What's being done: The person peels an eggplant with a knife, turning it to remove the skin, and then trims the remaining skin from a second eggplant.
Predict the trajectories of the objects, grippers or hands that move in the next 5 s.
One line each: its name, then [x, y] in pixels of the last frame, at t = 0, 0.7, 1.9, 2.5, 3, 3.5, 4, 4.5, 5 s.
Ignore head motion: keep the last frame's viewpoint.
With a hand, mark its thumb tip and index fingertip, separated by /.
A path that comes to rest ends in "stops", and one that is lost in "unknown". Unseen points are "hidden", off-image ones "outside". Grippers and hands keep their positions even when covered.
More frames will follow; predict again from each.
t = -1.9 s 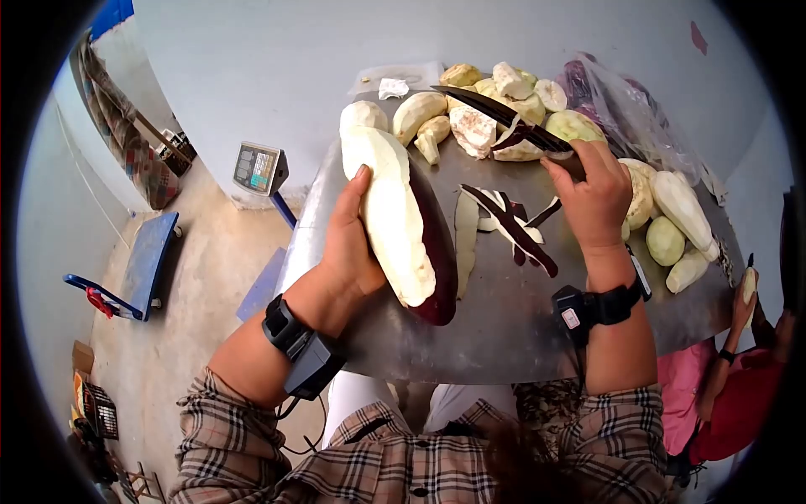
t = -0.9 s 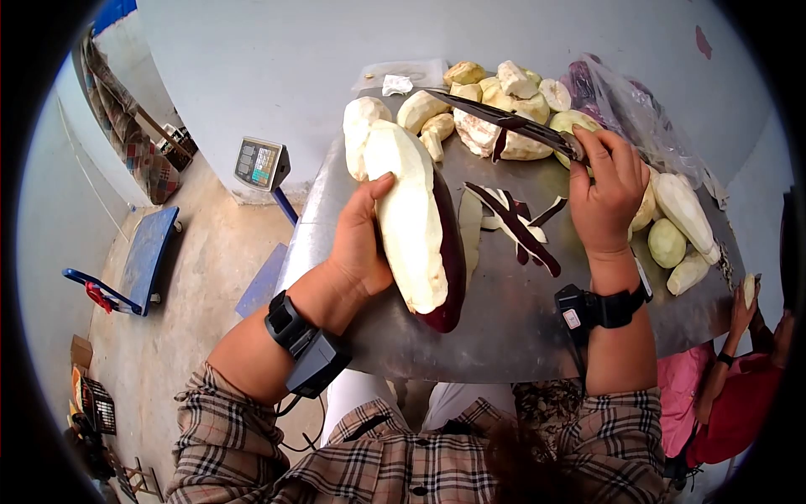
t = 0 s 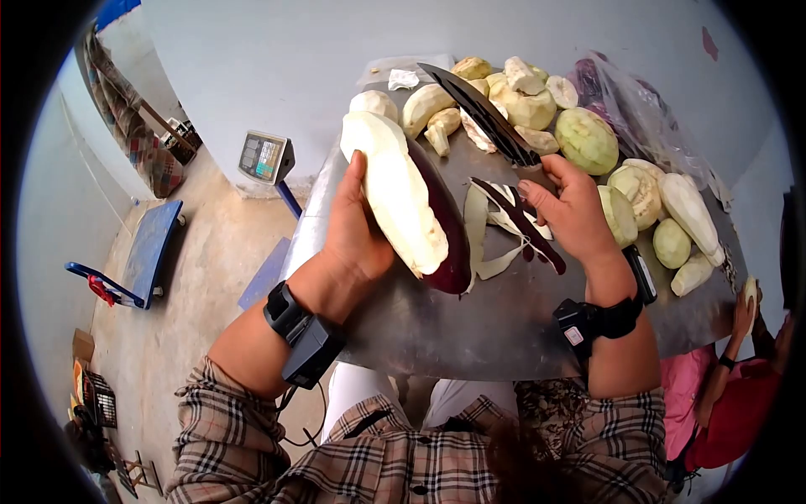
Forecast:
large partly peeled purple eggplant: [405, 202] [401, 186] [379, 171] [392, 188] [393, 188] [400, 188] [400, 190] [401, 193] [404, 196]
large knife with wooden handle: [496, 130] [448, 164] [393, 261] [398, 251] [406, 232] [393, 235] [401, 222] [419, 202] [425, 191]
left hand: [357, 149]/[406, 150] [363, 150]/[409, 154] [325, 148]/[396, 139] [341, 152]/[411, 153] [340, 150]/[415, 154] [347, 150]/[419, 154] [349, 151]/[416, 153] stops
right hand: [520, 189]/[528, 175] [486, 232]/[491, 197] [441, 283]/[480, 252] [443, 272]/[484, 243] [453, 261]/[492, 234] [446, 265]/[484, 240] [453, 254]/[490, 230] [466, 239]/[501, 219] [472, 231]/[506, 215]

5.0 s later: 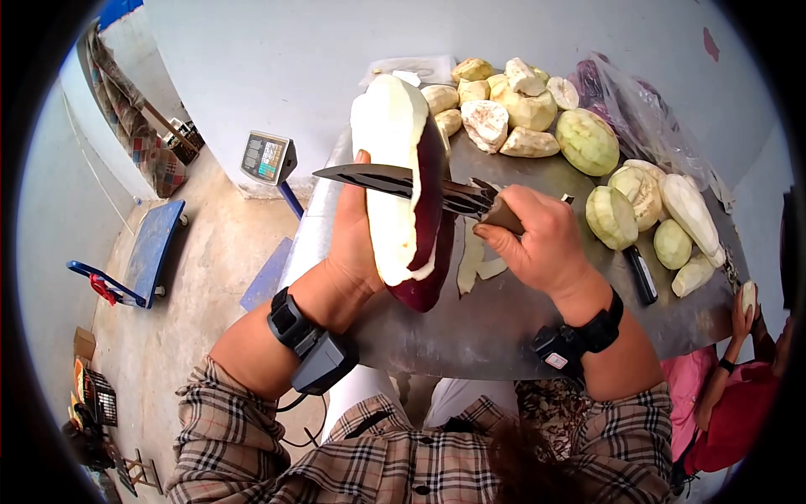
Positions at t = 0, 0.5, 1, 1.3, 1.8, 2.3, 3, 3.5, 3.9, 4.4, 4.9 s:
large partly peeled purple eggplant: [405, 195] [420, 199] [418, 199] [416, 197] [451, 196] [416, 203] [436, 210] [435, 218] [442, 218] [460, 221] [459, 237]
large knife with wooden handle: [426, 190] [425, 182] [464, 145] [501, 118] [519, 115] [485, 128] [440, 170] [474, 135] [512, 113] [502, 122] [527, 100]
left hand: [357, 153]/[423, 154] [371, 165]/[433, 161] [364, 159]/[448, 167] [353, 157]/[448, 163] [453, 211]/[449, 173] [381, 164]/[437, 165] [417, 194]/[460, 188] [391, 203]/[468, 200] [396, 227]/[469, 209] [440, 233]/[474, 204] [445, 237]/[470, 211]
right hand: [472, 230]/[506, 215] [471, 227]/[506, 214] [497, 194]/[527, 196] [521, 170]/[536, 184] [491, 205]/[499, 181] [504, 194]/[518, 180] [486, 218]/[514, 210] [509, 188]/[535, 191] [534, 161]/[542, 176] [534, 171]/[553, 158] [550, 160]/[575, 147]

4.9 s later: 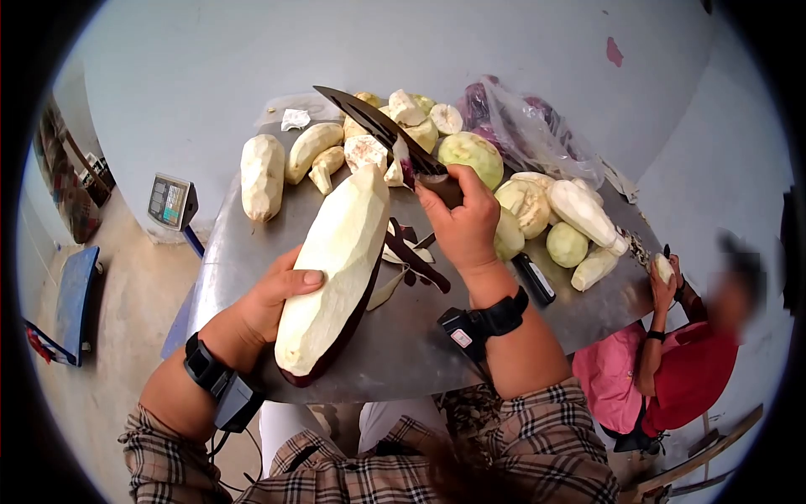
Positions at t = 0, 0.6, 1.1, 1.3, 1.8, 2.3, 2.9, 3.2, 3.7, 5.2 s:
large partly peeled purple eggplant: [334, 273] [336, 277] [343, 276] [297, 245] [264, 224] [261, 219] [274, 228] [276, 230] [277, 229] [282, 241]
large knife with wooden handle: [393, 136] [393, 146] [414, 139] [399, 142] [296, 256] [273, 299] [276, 289] [279, 286] [285, 267] [285, 261]
left hand: [317, 276]/[345, 247] [322, 279]/[350, 250] [324, 271]/[353, 249] [258, 220]/[316, 215] [210, 193]/[265, 182] [206, 195]/[268, 181] [219, 195]/[274, 183] [222, 195]/[279, 187] [220, 194]/[278, 185] [227, 200]/[294, 190]
right hand: [417, 190]/[441, 174] [415, 194]/[433, 182] [406, 201]/[406, 198] [399, 205]/[408, 206] [340, 291]/[357, 267] [322, 322]/[348, 296] [324, 307]/[353, 283] [328, 305]/[354, 281] [334, 294]/[365, 271] [330, 293]/[363, 268]

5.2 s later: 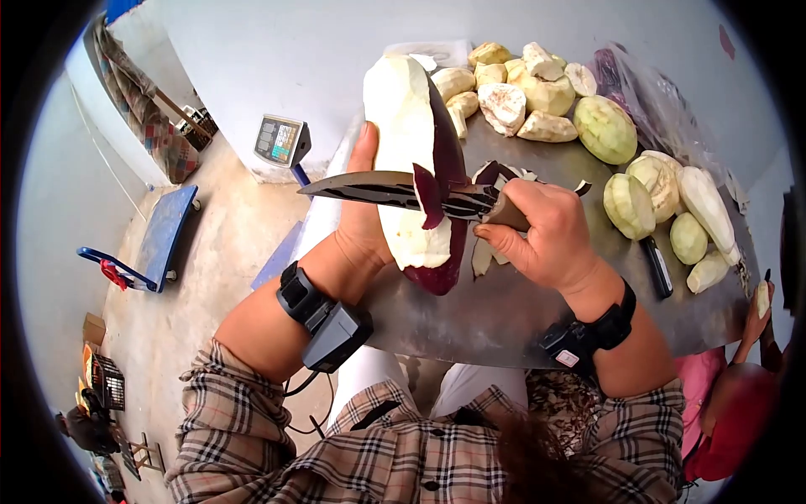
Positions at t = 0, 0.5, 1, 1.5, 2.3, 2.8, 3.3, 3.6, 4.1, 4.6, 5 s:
large partly peeled purple eggplant: [418, 174] [419, 159] [428, 174] [432, 180] [438, 188] [429, 197] [444, 192] [449, 188] [454, 201] [437, 192] [421, 182]
large knife with wooden handle: [422, 194] [437, 182] [433, 187] [454, 154] [481, 124] [488, 121] [519, 108] [550, 79] [446, 137] [541, 96] [531, 98]
left hand: [356, 123]/[436, 120] [357, 118]/[439, 121] [370, 124]/[451, 131] [360, 136]/[448, 140] [363, 140]/[469, 173] [365, 131]/[467, 158] [379, 150]/[483, 170] [415, 144]/[469, 152] [439, 151]/[481, 166] [403, 139]/[453, 149] [380, 123]/[435, 131]
right hand: [470, 237]/[509, 215] [483, 222]/[524, 205] [479, 226]/[523, 205] [499, 203]/[539, 194] [516, 184]/[551, 185] [528, 174]/[553, 180] [541, 150]/[555, 169] [536, 158]/[545, 157] [485, 213]/[501, 170] [549, 176]/[549, 172] [547, 167]/[557, 174]

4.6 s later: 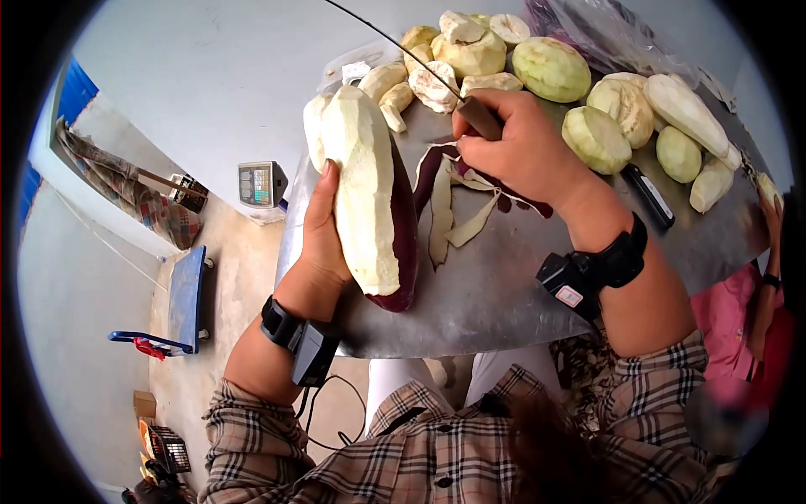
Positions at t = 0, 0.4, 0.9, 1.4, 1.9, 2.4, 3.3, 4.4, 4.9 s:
large partly peeled purple eggplant: [369, 198] [352, 193] [353, 181] [366, 135] [357, 146] [316, 134] [321, 127] [357, 134] [344, 139]
large knife with wooden handle: [422, 66] [425, 71] [384, 99] [387, 87] [377, 110] [380, 171] [377, 189] [381, 148] [375, 204]
left hand: [317, 162]/[374, 150] [292, 156]/[351, 141] [292, 152]/[351, 134] [312, 101]/[360, 87] [312, 125]/[368, 114] [275, 130]/[321, 110] [268, 128]/[322, 102] [304, 122]/[372, 108] [292, 134]/[347, 110]
right hand: [464, 144]/[463, 139] [467, 133]/[485, 136] [432, 167]/[446, 160] [413, 200]/[396, 137] [405, 201]/[410, 144] [415, 208]/[421, 168] [407, 216]/[419, 173] [410, 184]/[429, 144] [406, 225]/[415, 180]

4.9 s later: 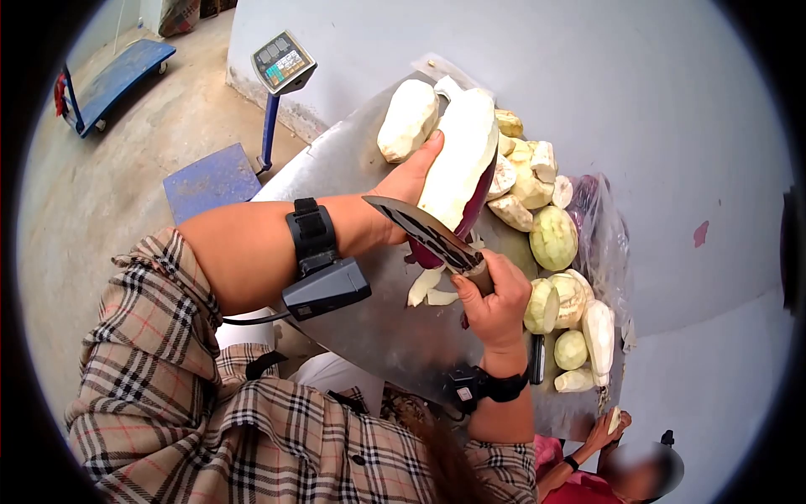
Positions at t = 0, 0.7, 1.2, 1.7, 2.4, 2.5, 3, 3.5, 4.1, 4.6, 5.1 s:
large partly peeled purple eggplant: [457, 174] [462, 175] [462, 177] [462, 179] [463, 181] [464, 184] [468, 191] [473, 189] [474, 197] [472, 202] [475, 208]
large knife with wooden handle: [436, 239] [435, 243] [439, 235] [440, 228] [451, 224] [451, 225] [460, 220] [439, 235] [461, 225] [486, 222] [511, 219]
right hand: [447, 276]/[475, 256] [450, 277]/[474, 258] [453, 273]/[476, 256] [451, 273]/[476, 254] [462, 266]/[491, 249] [462, 266]/[491, 249] [471, 264]/[499, 252] [453, 277]/[482, 265] [472, 268]/[501, 260] [496, 265]/[521, 270] [513, 266]/[526, 276]

